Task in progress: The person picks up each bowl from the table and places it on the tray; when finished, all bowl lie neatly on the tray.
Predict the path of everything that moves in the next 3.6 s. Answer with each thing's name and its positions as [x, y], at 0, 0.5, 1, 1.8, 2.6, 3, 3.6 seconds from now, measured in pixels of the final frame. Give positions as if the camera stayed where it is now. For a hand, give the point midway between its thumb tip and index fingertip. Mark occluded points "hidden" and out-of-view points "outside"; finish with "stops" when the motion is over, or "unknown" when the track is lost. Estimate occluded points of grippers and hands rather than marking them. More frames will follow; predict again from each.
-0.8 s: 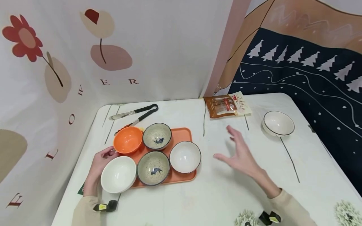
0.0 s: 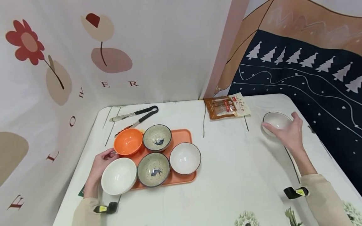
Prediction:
white bowl with dark rim: [278, 124] [278, 124] [277, 124] [249, 118] [207, 123] [193, 126] [185, 128]
right hand: [276, 117] [280, 124] [276, 124] [247, 118] [204, 123] [190, 125] [183, 127]

